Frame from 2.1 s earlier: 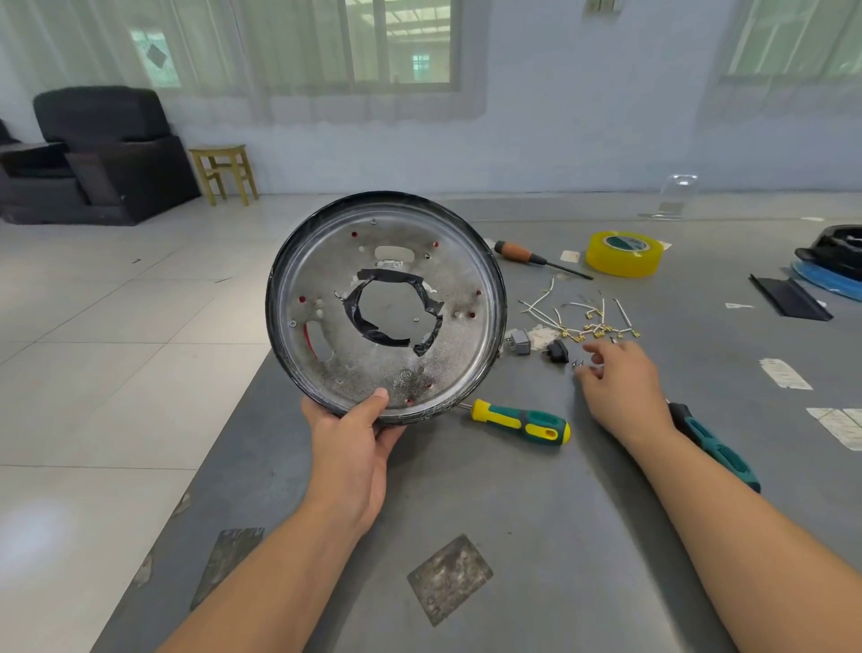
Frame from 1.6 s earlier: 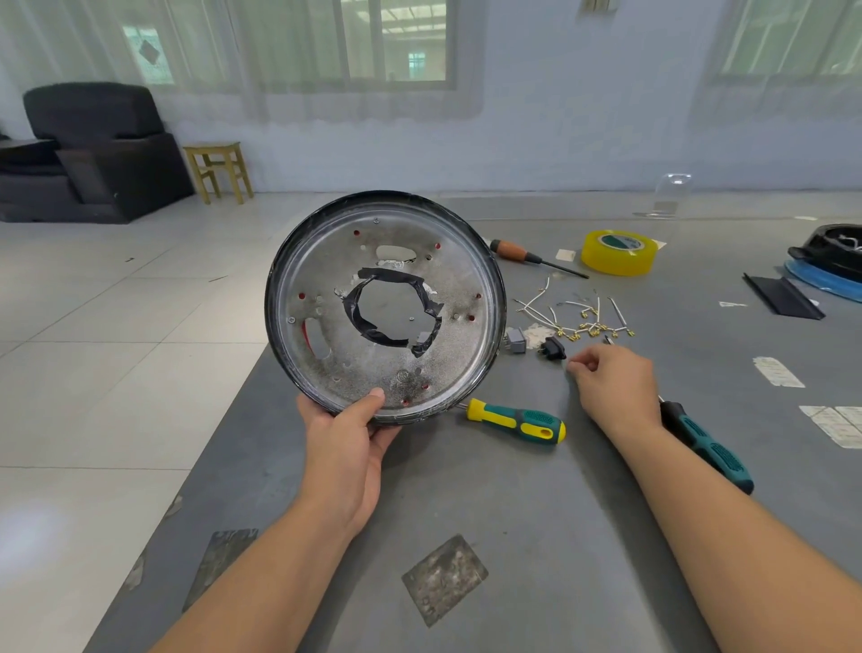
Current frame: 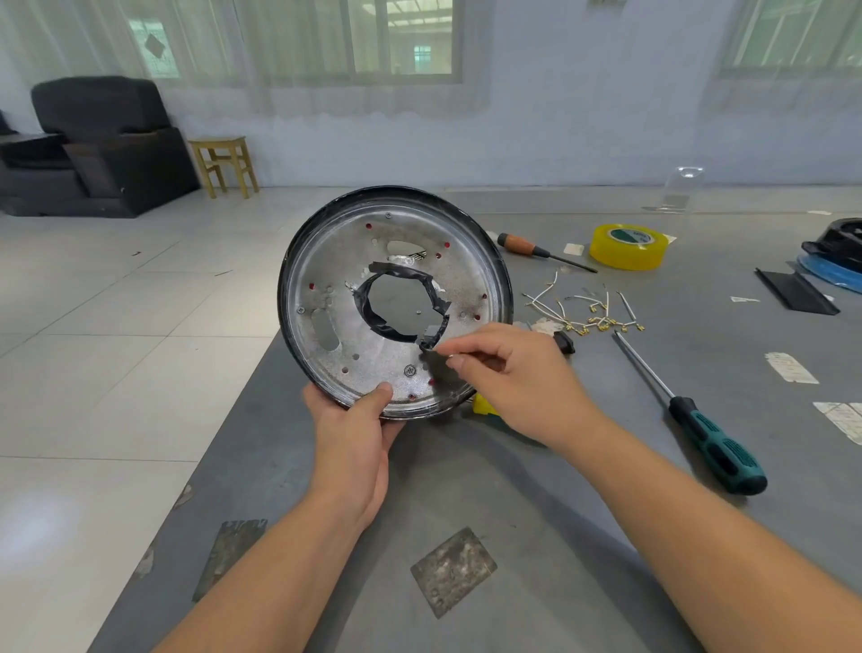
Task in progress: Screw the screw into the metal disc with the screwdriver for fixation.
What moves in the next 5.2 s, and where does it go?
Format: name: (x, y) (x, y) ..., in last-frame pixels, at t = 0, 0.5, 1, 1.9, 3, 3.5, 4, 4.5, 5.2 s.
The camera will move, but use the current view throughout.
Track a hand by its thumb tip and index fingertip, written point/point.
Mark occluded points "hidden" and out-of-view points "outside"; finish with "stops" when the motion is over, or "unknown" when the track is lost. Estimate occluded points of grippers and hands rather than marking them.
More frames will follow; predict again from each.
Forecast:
round metal disc with red housing: (395, 302) (412, 302) (419, 302) (403, 310) (414, 306) (426, 302) (426, 301) (423, 300) (363, 290)
yellow and green screwdriver: (483, 407) (483, 407) (483, 407) (483, 407) (483, 407) (483, 407) (483, 407) (483, 407) (502, 404)
small silver screw: (434, 350) (427, 393) (423, 403) hidden hidden hidden hidden hidden (370, 392)
left hand: (388, 388)/(352, 365) (398, 388)/(360, 360) (397, 385)/(361, 356) (372, 373)/(359, 355) (384, 378)/(365, 341) (396, 378)/(365, 329) (392, 392)/(369, 335) (390, 390)/(361, 335) (336, 367)/(294, 330)
right hand: (457, 360)/(442, 349) (432, 394)/(433, 391) (437, 406)/(426, 403) (438, 381)/(434, 384) (421, 399)/(422, 401) (420, 402)/(423, 390) (423, 399)/(431, 397) (421, 401)/(424, 397) (494, 417)/(494, 391)

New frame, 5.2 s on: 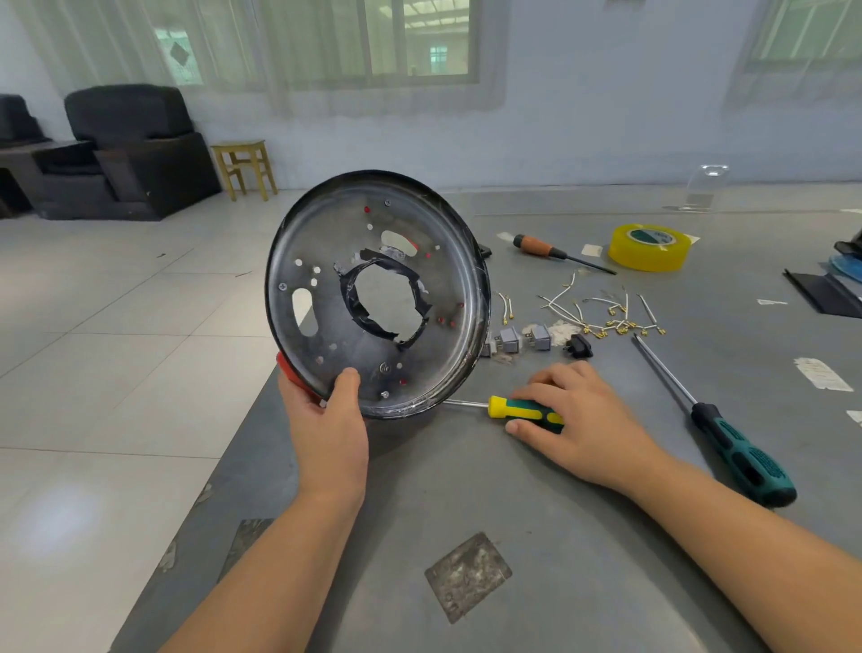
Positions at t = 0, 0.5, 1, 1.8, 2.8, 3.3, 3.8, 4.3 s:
round metal disc with red housing: (379, 294) (336, 292) (365, 296) (380, 295) (399, 299) (389, 299) (398, 302) (404, 302)
yellow and green screwdriver: (517, 411) (528, 409) (489, 425) (484, 426) (483, 440) (475, 428) (483, 437) (489, 446)
small silver screw: (385, 394) (365, 387) (380, 391) (378, 389) (388, 391) (382, 391) (387, 393) (389, 393)
left hand: (351, 370)/(311, 332) (323, 370)/(290, 360) (340, 370)/(303, 355) (349, 360)/(313, 345) (359, 368)/(332, 350) (355, 367)/(327, 352) (361, 367)/(330, 345) (364, 365)/(334, 344)
right hand: (509, 422)/(509, 395) (530, 418)/(528, 404) (490, 433)/(491, 417) (484, 433)/(488, 415) (475, 429)/(472, 449) (479, 428)/(501, 434) (475, 442)/(500, 431) (479, 430)/(483, 460)

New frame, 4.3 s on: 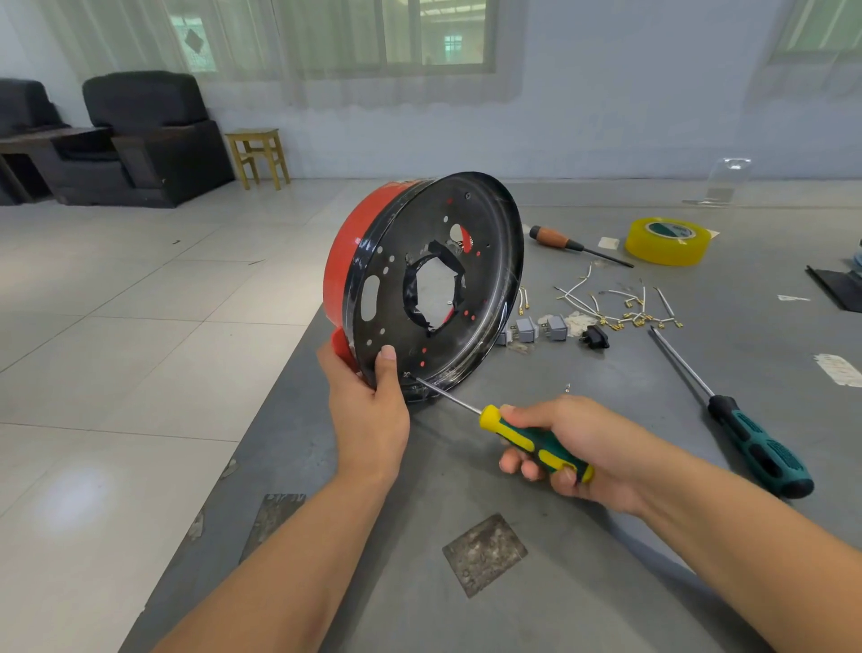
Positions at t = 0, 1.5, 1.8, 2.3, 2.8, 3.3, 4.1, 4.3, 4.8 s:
round metal disc with red housing: (426, 287) (387, 287) stops
yellow and green screwdriver: (509, 428) (487, 397) (491, 392) (493, 390) (494, 390) (489, 392) stops
small silver screw: (409, 376) (382, 375) stops
left hand: (385, 348)/(357, 326) (355, 352)/(323, 335) stops
right hand: (497, 414)/(501, 444) (519, 400)/(532, 400) (543, 359)/(541, 405) (536, 363)/(538, 398) (547, 358)/(540, 401) (542, 365)/(531, 403) (527, 393)/(542, 406) (534, 376)/(539, 423) (524, 381)/(538, 425)

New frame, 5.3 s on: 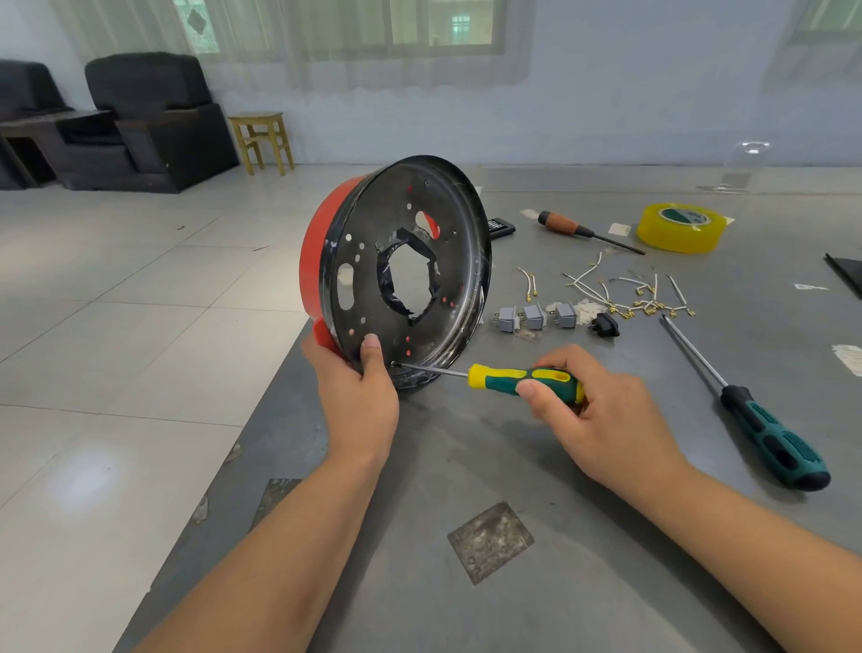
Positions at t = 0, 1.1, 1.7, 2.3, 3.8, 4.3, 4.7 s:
round metal disc with red housing: (399, 273) (405, 265) (401, 266) (442, 281) (461, 276) (466, 278) (468, 270)
yellow and green screwdriver: (496, 378) (525, 388) (612, 360) (636, 378) stops
small silver screw: (393, 364) (401, 361) (398, 363) (418, 375) (376, 317) (370, 291) (371, 271)
left hand: (366, 338)/(335, 322) (371, 333)/(338, 316) (371, 330)/(338, 309) (380, 328)/(378, 315) (467, 368)/(441, 335) (459, 334)/(442, 316) (479, 349)/(436, 315)
right hand: (526, 377)/(533, 376) (527, 396)/(521, 383) (609, 362)/(607, 348) (568, 329)/(569, 311) (516, 357)/(531, 346) (504, 368)/(498, 357) (501, 357)/(483, 357)

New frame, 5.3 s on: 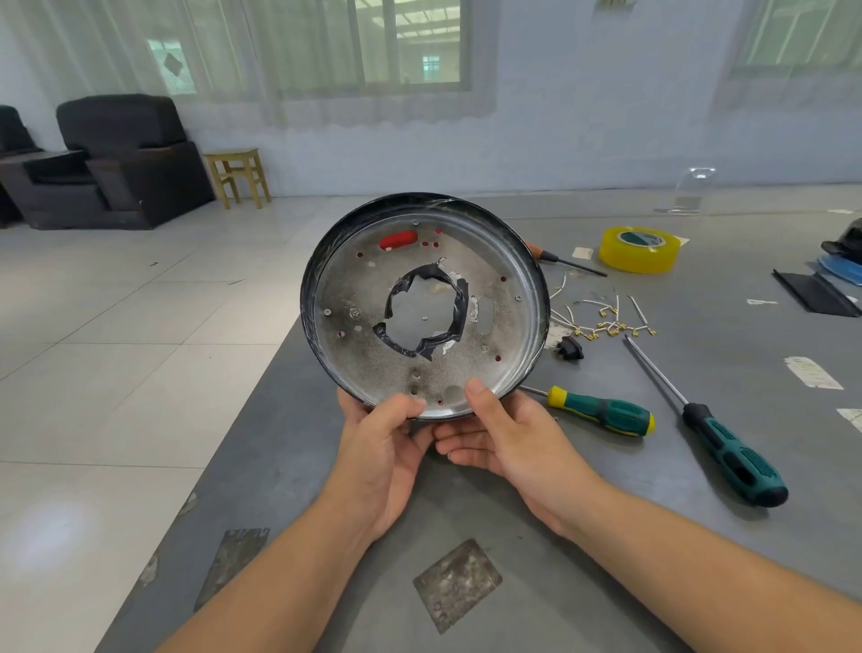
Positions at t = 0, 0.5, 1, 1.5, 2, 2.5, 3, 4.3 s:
round metal disc with red housing: (424, 306) (404, 305) (403, 308) (402, 308) (420, 313) (427, 315) (427, 315) (440, 315)
small silver screw: (326, 312) (309, 315) (309, 314) (310, 320) (328, 310) (336, 307) (336, 306) (350, 301)
small silver screw: hidden (550, 420) (530, 393) (510, 367) (441, 401) (431, 414) (427, 416) (435, 415)
left hand: (425, 407)/(400, 358) (407, 406)/(374, 364) (408, 402)/(372, 369) (411, 403)/(368, 373) (412, 406)/(375, 362) (417, 407)/(375, 354) (418, 408)/(374, 353) (428, 429)/(374, 347)
right hand: (470, 376)/(447, 400) (531, 375)/(533, 384) (548, 417)/(547, 413) (521, 367)/(523, 367) (452, 402)/(446, 398) (431, 407)/(432, 406) (429, 407)/(430, 411) (435, 403)/(441, 403)

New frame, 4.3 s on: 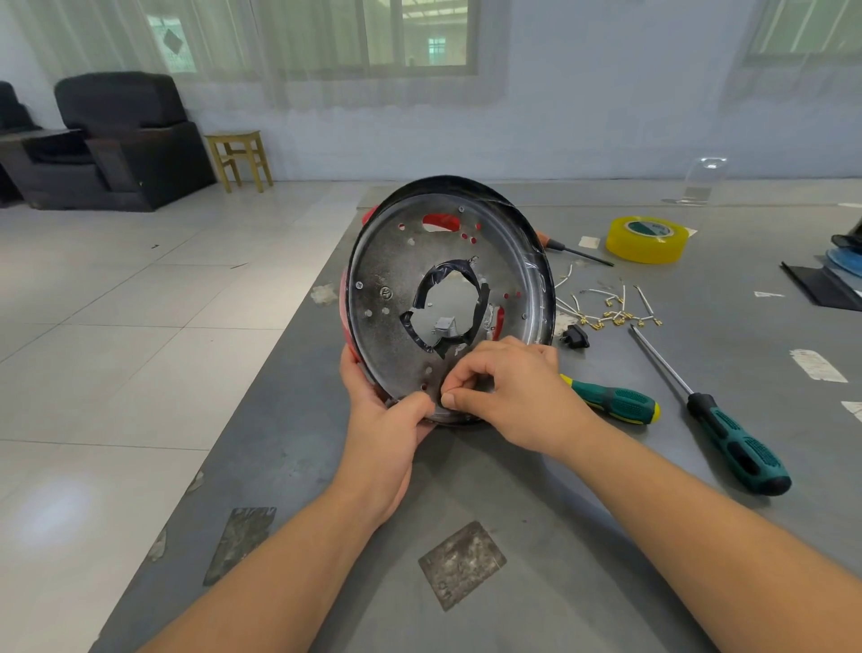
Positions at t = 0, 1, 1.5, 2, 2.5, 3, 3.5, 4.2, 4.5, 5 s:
round metal disc with red housing: (448, 300) (434, 298) (404, 293) (376, 288) (344, 291) (344, 292) (353, 290) (361, 285) (369, 285) (379, 287)
yellow and green screwdriver: (595, 396) (595, 396) (595, 396) (559, 378) (527, 361) (489, 411) (485, 411) (485, 411) (476, 405) (491, 431)
small silver screw: (358, 284) (344, 288) (315, 288) (286, 287) (255, 303) (256, 302) (265, 298) (282, 286) hidden hidden
small silver screw: (442, 400) (440, 395) (415, 387) (393, 381) (376, 379) (377, 381) (380, 380) (382, 381) stops
left hand: (435, 413)/(381, 331) (428, 402)/(372, 337) (403, 390)/(349, 337) (384, 382)/(326, 337) (363, 381)/(308, 346) (364, 383)/(303, 348) (373, 385)/(308, 347) (376, 385)/(314, 335) (379, 387)/(312, 328) (383, 389)/(323, 329)
right hand: (442, 388)/(447, 388) (444, 386)/(446, 388) (536, 362)/(533, 344) (556, 384)/(567, 382) (524, 370)/(524, 355) (484, 413)/(472, 391) (481, 414)/(470, 389) (482, 416)/(469, 390) (486, 413)/(478, 389) (466, 417)/(476, 413)

